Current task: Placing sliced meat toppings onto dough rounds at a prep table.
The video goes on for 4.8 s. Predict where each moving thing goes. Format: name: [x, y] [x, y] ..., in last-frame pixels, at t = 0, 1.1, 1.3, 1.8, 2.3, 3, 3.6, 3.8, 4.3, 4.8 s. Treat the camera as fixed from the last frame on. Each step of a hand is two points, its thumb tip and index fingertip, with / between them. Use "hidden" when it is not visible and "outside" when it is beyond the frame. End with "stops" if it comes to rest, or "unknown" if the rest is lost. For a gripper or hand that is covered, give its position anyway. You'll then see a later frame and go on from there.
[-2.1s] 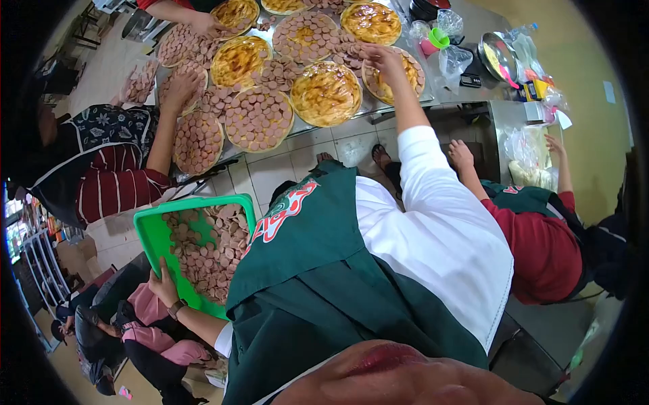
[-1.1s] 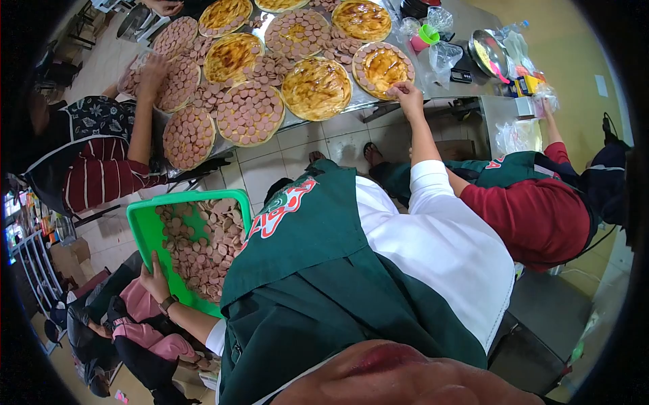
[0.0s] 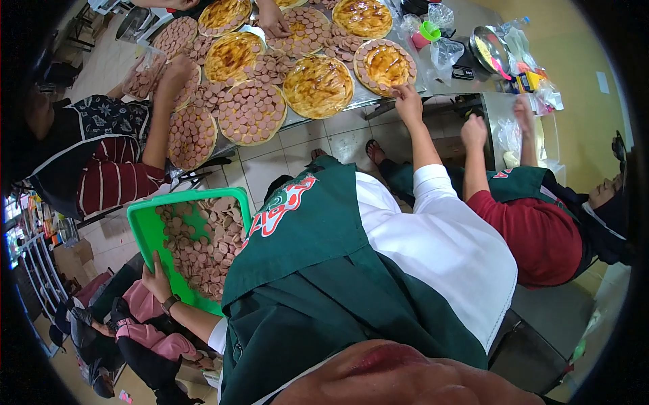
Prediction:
green plastic tub of sliced meat: [194, 246] [200, 249] [200, 248] [196, 247] [193, 249] [202, 250] [206, 254] [204, 250] [201, 251] [200, 255]
left hand: [155, 255]/[155, 255] [162, 259]/[161, 259] [161, 259]/[161, 258] [156, 255]/[157, 256] [154, 258]/[153, 258] [149, 261]/[146, 261] [164, 267]/[162, 273] [163, 263]/[164, 269] [157, 269]/[161, 274] [156, 271]/[161, 274]
right hand: [396, 94]/[391, 86] [400, 91]/[398, 85] [399, 102]/[392, 91] [393, 105]/[382, 90] [408, 106]/[403, 89] [389, 81]/[398, 69] [363, 51]/[363, 49] [363, 50]/[365, 48] [371, 49]/[370, 48] [345, 47]/[343, 43]

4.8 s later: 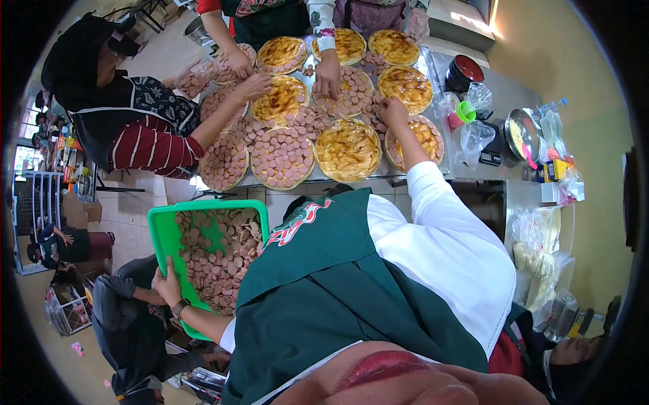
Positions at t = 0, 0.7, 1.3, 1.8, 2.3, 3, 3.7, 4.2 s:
right hand: [380, 108]/[380, 103] [416, 118]/[417, 116] [431, 127]/[433, 125] [422, 120]/[424, 118] [369, 107]/[373, 102] [434, 132]/[438, 131] [434, 133]/[437, 131] [439, 142]/[443, 141]

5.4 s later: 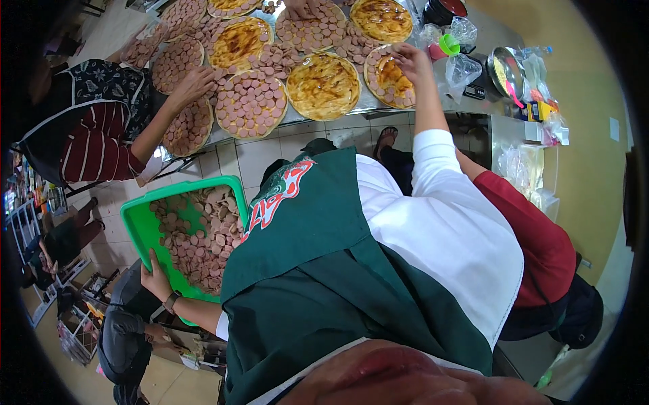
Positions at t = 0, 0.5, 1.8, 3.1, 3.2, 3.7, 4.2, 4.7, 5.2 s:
left hand: [149, 251]/[151, 252] [147, 247]/[146, 247] [149, 250]/[151, 252] [147, 244]/[148, 245] [146, 242]/[146, 242] [145, 240]/[145, 240] [147, 245]/[146, 244] [148, 247]/[149, 248] [152, 253]/[152, 256]
right hand: [403, 46]/[399, 44] [421, 77]/[422, 74] [369, 42]/[370, 40] [406, 67]/[404, 62] [413, 78]/[413, 74] [395, 92]/[398, 85] [381, 84]/[382, 80] [355, 62]/[353, 53] [378, 73]/[384, 70]

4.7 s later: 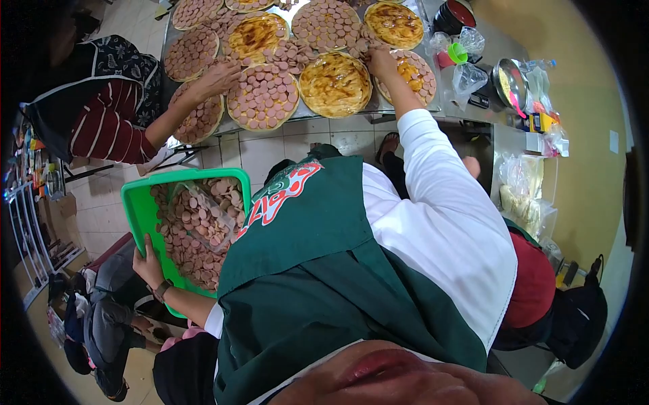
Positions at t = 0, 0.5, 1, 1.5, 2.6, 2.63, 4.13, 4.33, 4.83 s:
right hand: [369, 63]/[367, 54] [390, 75]/[396, 73] [371, 62]/[375, 59] [386, 58]/[390, 53] [395, 61]/[398, 59] [391, 59]/[394, 58] [403, 58]/[408, 56] [389, 49]/[392, 48] [360, 41]/[365, 40]

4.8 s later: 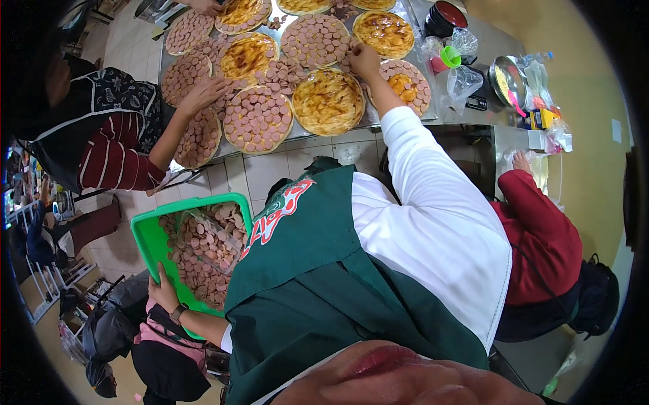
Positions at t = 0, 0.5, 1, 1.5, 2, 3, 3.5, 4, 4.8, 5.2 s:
green plastic tub of sliced meat: [197, 253] [196, 248] [195, 249] [196, 251] [209, 251] [214, 258] [200, 266] [192, 254] [194, 260] [193, 259]
left hand: [158, 265]/[158, 266] [157, 260]/[155, 262] [156, 261]/[156, 262] [159, 265]/[159, 265] [162, 263]/[160, 264] [160, 273]/[168, 281] [153, 272]/[161, 275] [147, 266]/[154, 266] [151, 272]/[155, 271] [153, 272]/[158, 274]
right hand: [352, 54]/[357, 52] [406, 75]/[410, 74] [412, 78]/[414, 76] [367, 58]/[372, 56] [365, 56]/[372, 55] [364, 44]/[364, 42] [408, 54]/[409, 52] [418, 90]/[420, 88] [362, 59]/[363, 55] [374, 59]/[372, 54]

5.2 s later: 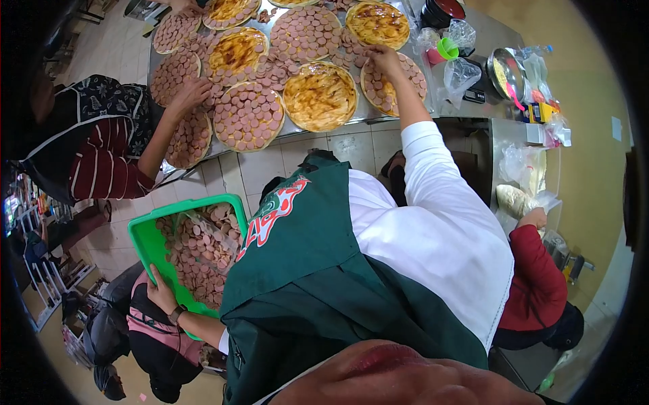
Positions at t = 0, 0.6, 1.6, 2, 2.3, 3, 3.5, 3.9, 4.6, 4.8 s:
green plastic tub of sliced meat: [193, 253] [192, 256] [193, 257] [193, 257] [193, 259] [192, 255] [194, 257] [194, 260] [206, 263] [206, 263]
right hand: [368, 52]/[365, 48] [392, 69]/[395, 66] [388, 80]/[390, 74] [351, 63]/[349, 56] [360, 54]/[357, 52] [396, 75]/[395, 70] [389, 87]/[390, 81] [385, 78]/[385, 75] [354, 51]/[356, 49] [354, 51]/[355, 49]

